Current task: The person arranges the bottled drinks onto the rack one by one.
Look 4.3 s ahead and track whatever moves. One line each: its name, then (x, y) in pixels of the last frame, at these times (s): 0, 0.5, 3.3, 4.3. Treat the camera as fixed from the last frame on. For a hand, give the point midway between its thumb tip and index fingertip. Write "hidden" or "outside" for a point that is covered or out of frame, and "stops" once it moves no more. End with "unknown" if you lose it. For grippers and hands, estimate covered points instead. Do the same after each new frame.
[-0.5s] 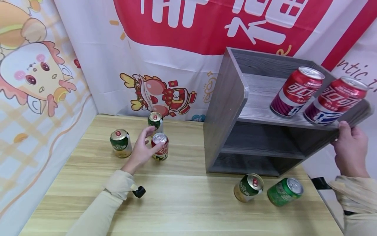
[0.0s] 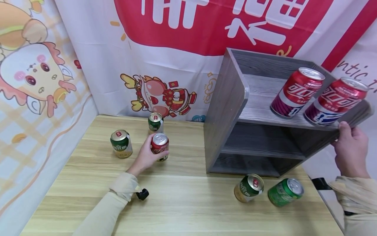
red Coca-Cola can: (160, 146) (160, 146) (164, 148) (171, 151)
left hand: (161, 141) (159, 141) (164, 144) (172, 147)

